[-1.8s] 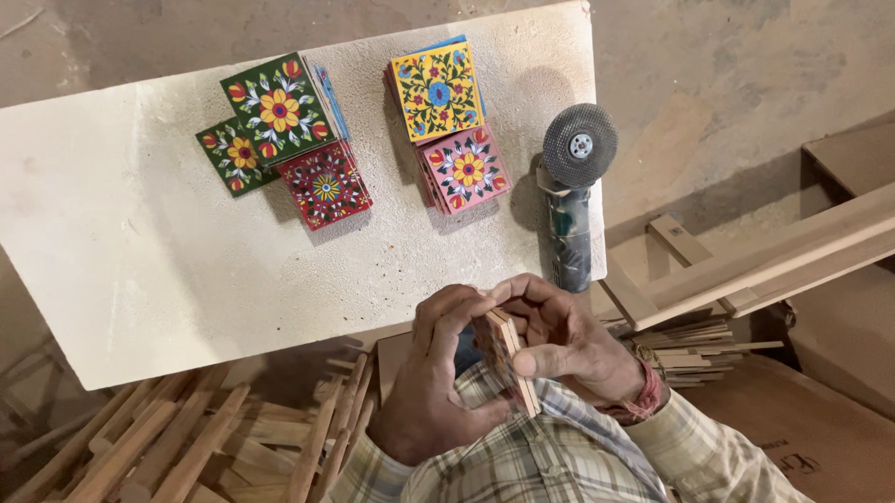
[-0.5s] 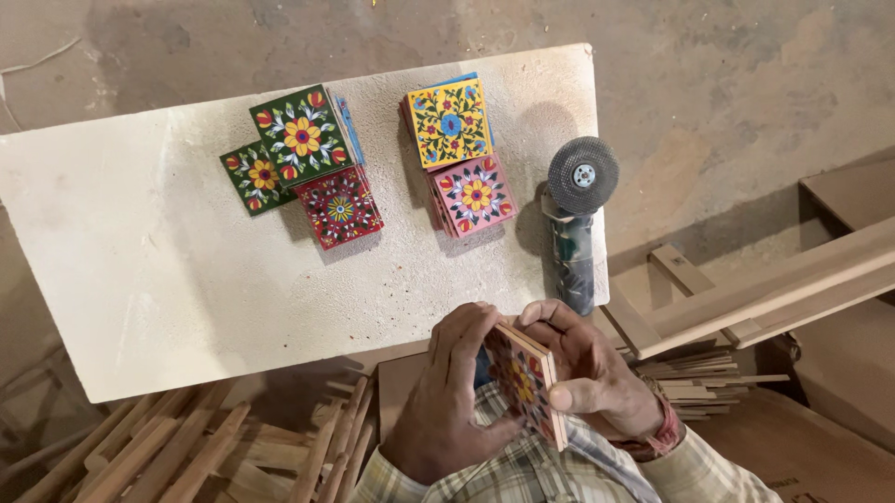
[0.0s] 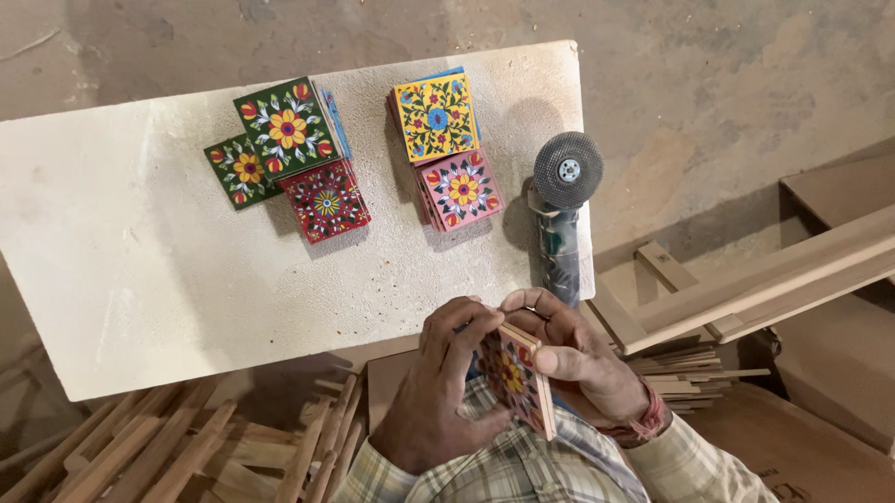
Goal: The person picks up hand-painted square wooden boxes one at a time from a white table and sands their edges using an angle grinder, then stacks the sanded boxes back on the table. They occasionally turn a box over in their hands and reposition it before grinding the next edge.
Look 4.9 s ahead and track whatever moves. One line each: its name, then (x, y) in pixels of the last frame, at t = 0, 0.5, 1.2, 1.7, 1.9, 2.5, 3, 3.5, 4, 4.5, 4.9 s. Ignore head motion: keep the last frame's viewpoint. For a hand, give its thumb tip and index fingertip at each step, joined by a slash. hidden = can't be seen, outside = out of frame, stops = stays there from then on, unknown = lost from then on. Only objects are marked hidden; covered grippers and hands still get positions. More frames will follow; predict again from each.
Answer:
pink floral square tile: (512, 376) (495, 358) (496, 362) (498, 357) (492, 355) (447, 290) (345, 217) (337, 201) (332, 192) stops
blue tile with white flower: (534, 362) (514, 351) (510, 348) (512, 344) (509, 346) (468, 300) (446, 275) (451, 277) (454, 276) (459, 262) (459, 262)
left hand: (508, 414)/(497, 313) (498, 395)/(472, 296) (496, 392)/(468, 294) (498, 387)/(471, 288) (491, 383)/(464, 288) (441, 320)/(417, 256) (352, 249)/(301, 183) (351, 240)/(312, 187) (342, 233)/(281, 185) (198, 324)/(151, 323) (578, 253)/(501, 186)
right hand: (543, 358)/(502, 305) (541, 407)/(495, 327) (515, 365)/(482, 300) (520, 356)/(483, 298) (522, 373)/(485, 315) (475, 257)/(443, 270) (458, 267)/(454, 258) (462, 277)/(461, 264) (458, 281)/(464, 260) (823, 218)/(765, 172) (541, 253)/(479, 196)

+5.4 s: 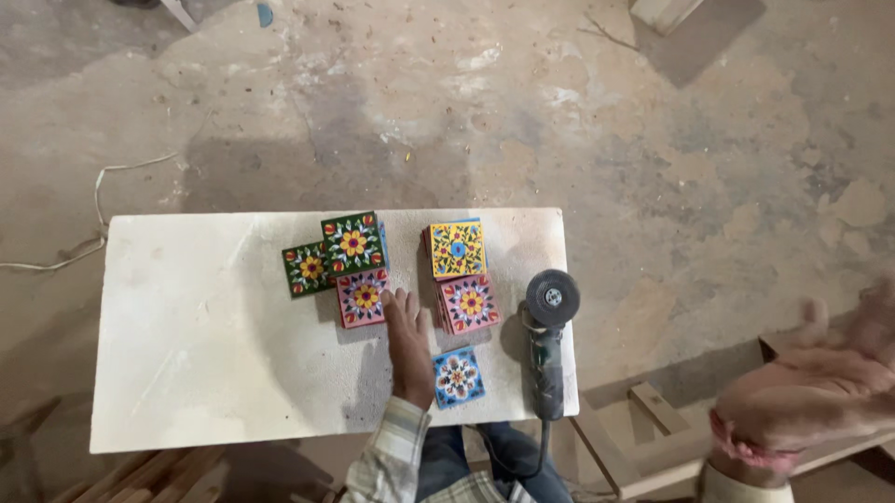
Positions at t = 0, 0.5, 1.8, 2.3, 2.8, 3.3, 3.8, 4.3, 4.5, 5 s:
yellow floral square tile: (457, 249) (457, 248) (434, 339) (497, 394) (571, 323) (570, 291) (564, 295) (558, 303) (557, 301) (564, 292)
angle grinder: (547, 345) (548, 342) (569, 333) (670, 349) (717, 399) (714, 420) (697, 381) (676, 380) (661, 363) (654, 341)
left hand: (419, 296)/(405, 274) (496, 282)/(478, 225) (499, 337)/(424, 335) (553, 419)/(478, 369) (573, 327)/(581, 305) (574, 292)/(580, 273) (573, 297)/(578, 278) (580, 303)/(578, 286) (577, 300)/(576, 286) (575, 285)/(575, 276)
right hand: (819, 323)/outside (556, 353)/(561, 341) (555, 331)/(542, 337) (667, 353)/(647, 341) (737, 409)/(696, 391) (741, 421)/(694, 421) (709, 360)/(682, 377) (677, 361)/(659, 375) (656, 345)/(646, 361) (649, 320)/(635, 336)

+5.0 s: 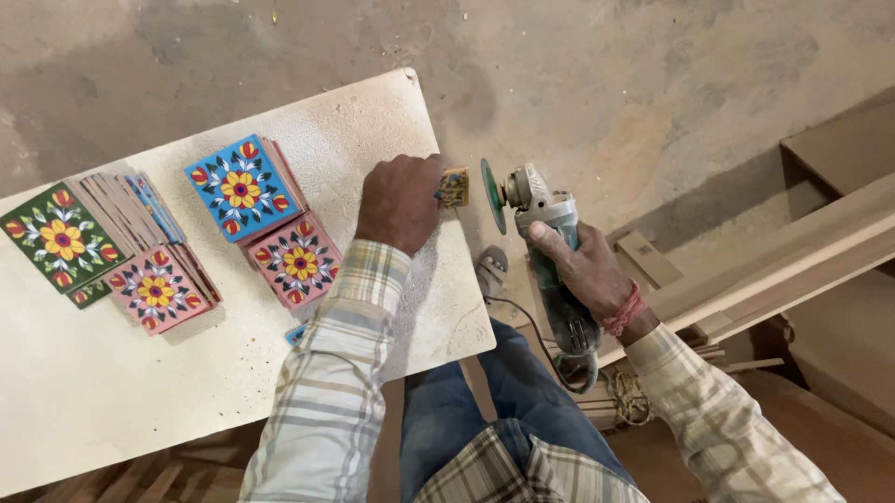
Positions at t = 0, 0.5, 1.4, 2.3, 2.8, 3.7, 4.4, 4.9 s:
angle grinder: (551, 251) (542, 249) (539, 252) (542, 236) (541, 238) (534, 247) (533, 270) (523, 268)
right hand: (534, 228)/(532, 244) (520, 223)/(523, 232) (512, 231)/(525, 241) (518, 214)/(526, 219) (513, 216)/(525, 224) (506, 229)/(519, 225) (536, 225)/(516, 263) (527, 224)/(503, 261)

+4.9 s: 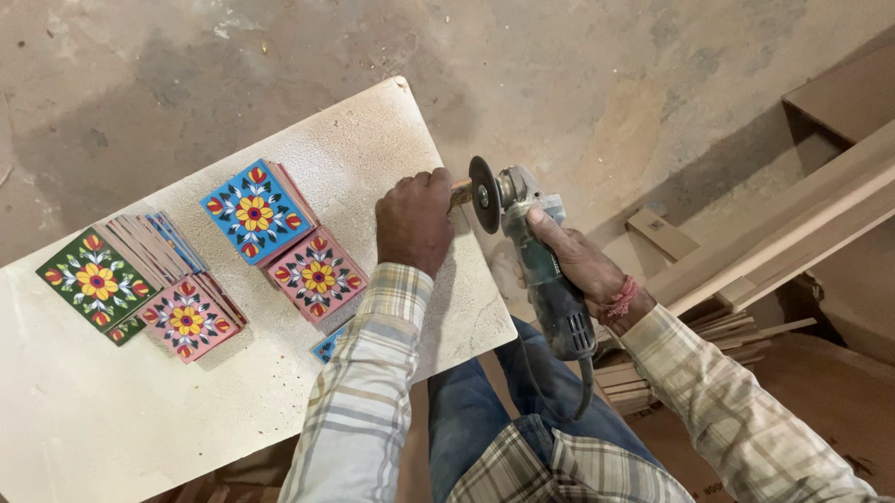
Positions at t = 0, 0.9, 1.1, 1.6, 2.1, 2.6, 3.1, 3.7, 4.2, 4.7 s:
right hand: (539, 213)/(519, 252) (529, 202)/(513, 239) (542, 198)/(520, 231) (530, 218)/(518, 252) (533, 217)/(521, 250) (525, 221)/(514, 253) (531, 223)/(518, 250) (519, 235)/(514, 259) (516, 235)/(513, 264) (517, 228)/(511, 250)

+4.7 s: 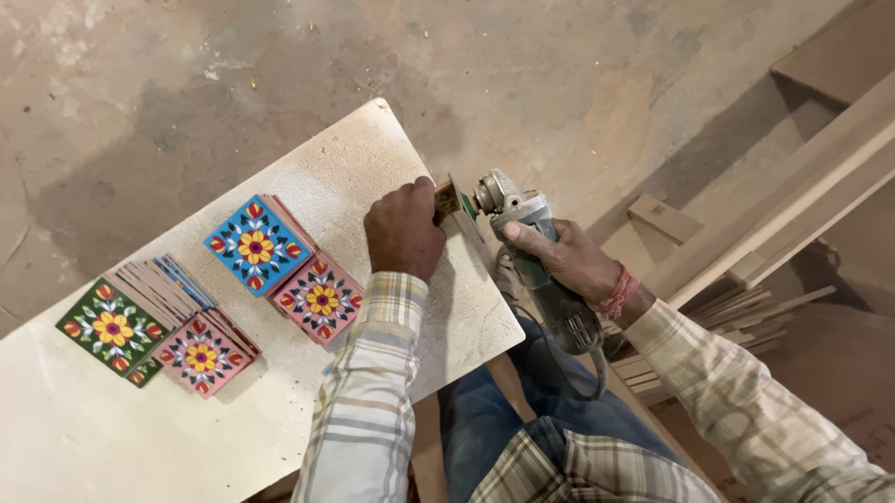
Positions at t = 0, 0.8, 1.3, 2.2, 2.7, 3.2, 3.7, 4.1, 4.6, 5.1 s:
angle grinder: (537, 257) (535, 266) (539, 271) (542, 263) (540, 268) (533, 270) (538, 268) (539, 266) (523, 270) (535, 271)
right hand: (511, 229)/(509, 251) (510, 232)/(515, 258) (516, 234)/(515, 267) (521, 229)/(517, 256) (516, 236)/(517, 261) (509, 236)/(512, 265) (514, 238)/(517, 266) (518, 237)/(520, 268) (503, 239)/(502, 261) (513, 242)/(515, 264)

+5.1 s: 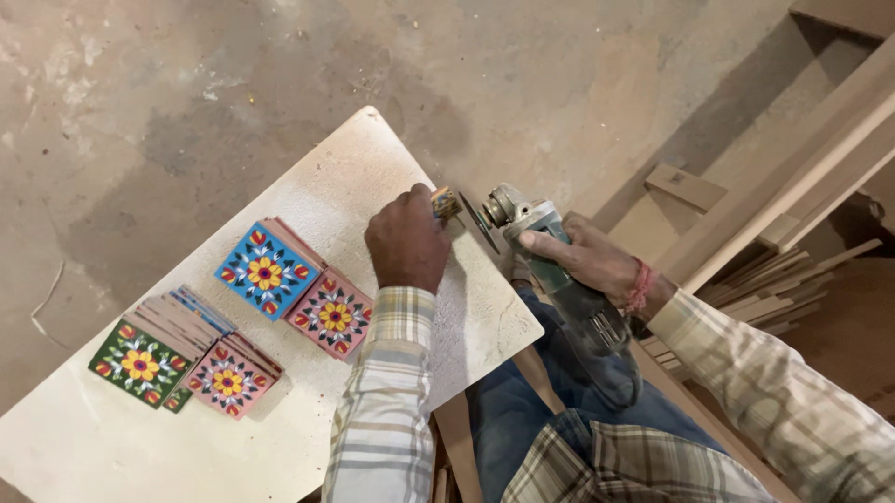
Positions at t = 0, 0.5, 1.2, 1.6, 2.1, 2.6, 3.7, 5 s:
yellow floral square tile: (443, 205) (445, 203) (445, 205) (432, 203) (423, 270) (438, 229) (397, 327) (374, 387)
angle grinder: (551, 267) (552, 259) (542, 261) (591, 265) (627, 285) (676, 305) (582, 283) (446, 245)
left hand: (440, 224)/(424, 204) (435, 227)/(426, 209) (435, 218)/(424, 205) (442, 217)/(418, 202) (442, 268)/(418, 241) (432, 247)/(418, 222) (367, 329)/(385, 261) (406, 401)/(340, 363)
right hand: (525, 240)/(529, 261) (527, 239)/(528, 259) (518, 237)/(510, 250) (574, 234)/(557, 251) (630, 270)/(602, 278) (683, 314)/(645, 276) (568, 302)/(562, 286) (454, 296)/(456, 261)

